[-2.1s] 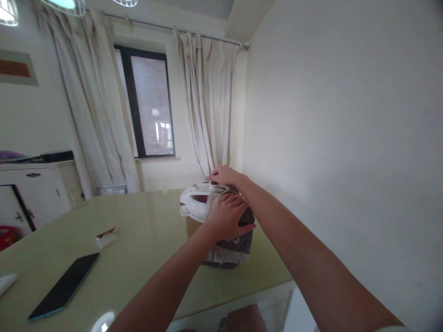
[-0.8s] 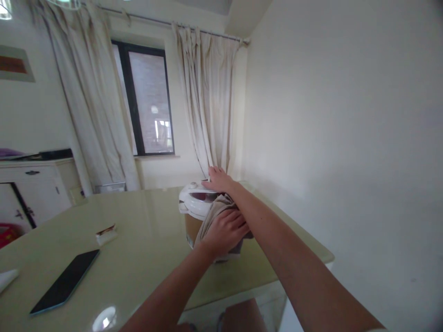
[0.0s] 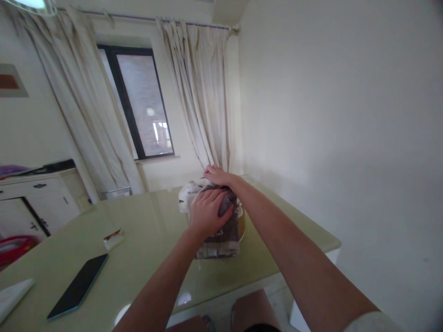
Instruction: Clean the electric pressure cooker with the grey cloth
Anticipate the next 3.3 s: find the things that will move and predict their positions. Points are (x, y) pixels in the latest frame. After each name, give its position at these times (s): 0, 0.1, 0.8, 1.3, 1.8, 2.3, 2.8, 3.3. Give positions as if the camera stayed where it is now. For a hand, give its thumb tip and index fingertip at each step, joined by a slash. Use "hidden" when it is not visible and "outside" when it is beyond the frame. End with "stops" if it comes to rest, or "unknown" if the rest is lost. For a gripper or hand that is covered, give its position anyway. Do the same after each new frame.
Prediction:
grey patterned cloth: (220, 226) (228, 226) (226, 227) (204, 225) (216, 224) (209, 223) (187, 222) (226, 246)
left hand: (231, 204)/(228, 195) (246, 216)/(243, 206) (238, 223)/(240, 212) (197, 197)/(194, 192) (234, 199)/(229, 192) (218, 207)/(219, 195) (178, 195)/(179, 193) (212, 234)/(197, 227)

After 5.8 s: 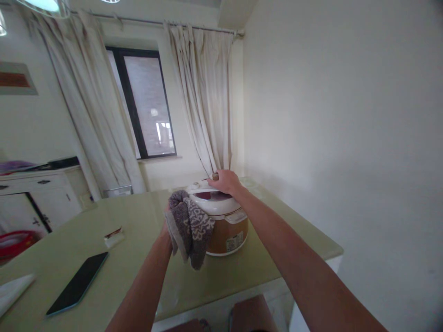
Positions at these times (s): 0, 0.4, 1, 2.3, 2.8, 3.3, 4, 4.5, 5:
grey patterned cloth: (190, 227) (209, 227) (203, 201) hidden hidden (192, 245) (202, 248) (205, 245) (221, 229)
left hand: (183, 194)/(188, 194) (194, 204)/(189, 197) (213, 175)/(210, 174) unknown
right hand: (206, 180)/(216, 177) (217, 179)/(219, 175) (225, 169)/(219, 171) (225, 171)/(220, 175) (216, 172)/(219, 174) stops

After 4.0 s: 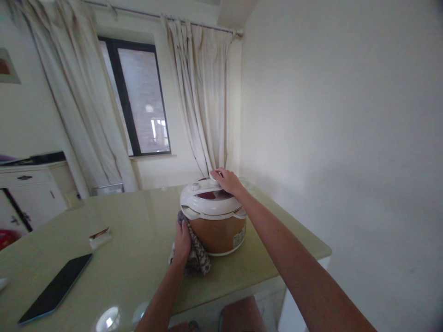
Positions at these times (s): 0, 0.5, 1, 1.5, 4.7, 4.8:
grey patterned cloth: (193, 249) (196, 246) (213, 229) (212, 211) hidden (203, 256)
left hand: (185, 219)/(186, 215) (217, 244)/(219, 229) (218, 238)/(234, 235) (226, 219)/(230, 199) unknown
right hand: (211, 172)/(213, 174) (211, 172)/(213, 174) (211, 172)/(213, 174) (212, 171)/(212, 175) (208, 176)/(205, 177) (208, 176)/(205, 177)

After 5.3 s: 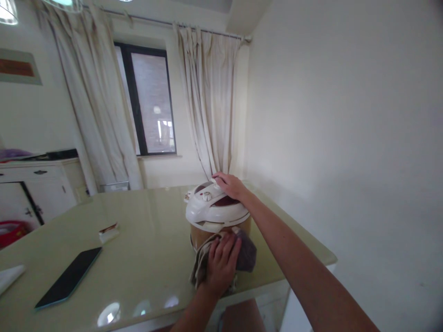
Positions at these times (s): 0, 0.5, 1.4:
grey patterned cloth: (225, 254) (238, 252) (182, 193)
left hand: (231, 252)/(238, 238) (259, 245)/(266, 242) (183, 182)/(183, 181)
right hand: (215, 178)/(211, 178) (218, 179)/(217, 176) (225, 171)/(222, 170)

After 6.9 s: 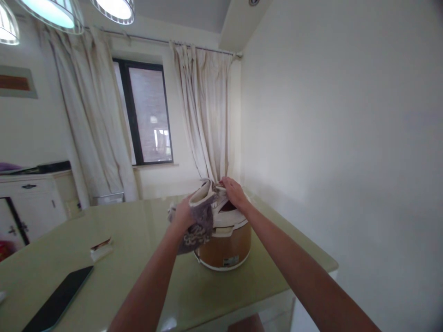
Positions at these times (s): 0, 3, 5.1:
grey patterned cloth: (196, 219) (195, 204) (216, 263)
left hand: (204, 207)/(204, 196) (199, 192)/(199, 189) (225, 262)/(218, 247)

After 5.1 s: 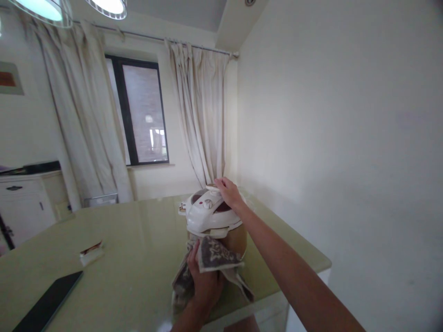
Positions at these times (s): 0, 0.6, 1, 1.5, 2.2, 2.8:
grey patterned cloth: (211, 263) (215, 267) (186, 264) (164, 293) (176, 280) (247, 201)
left hand: (221, 262)/(213, 247) (230, 275)/(251, 272) (175, 269)/(181, 246) (153, 255)/(160, 247) (172, 252)/(174, 238) (205, 224)/(191, 210)
right hand: (216, 179)/(216, 186) (224, 176)/(221, 180) (191, 278)/(189, 253) (196, 274)/(195, 255) (161, 306)/(177, 250) (241, 191)/(244, 179)

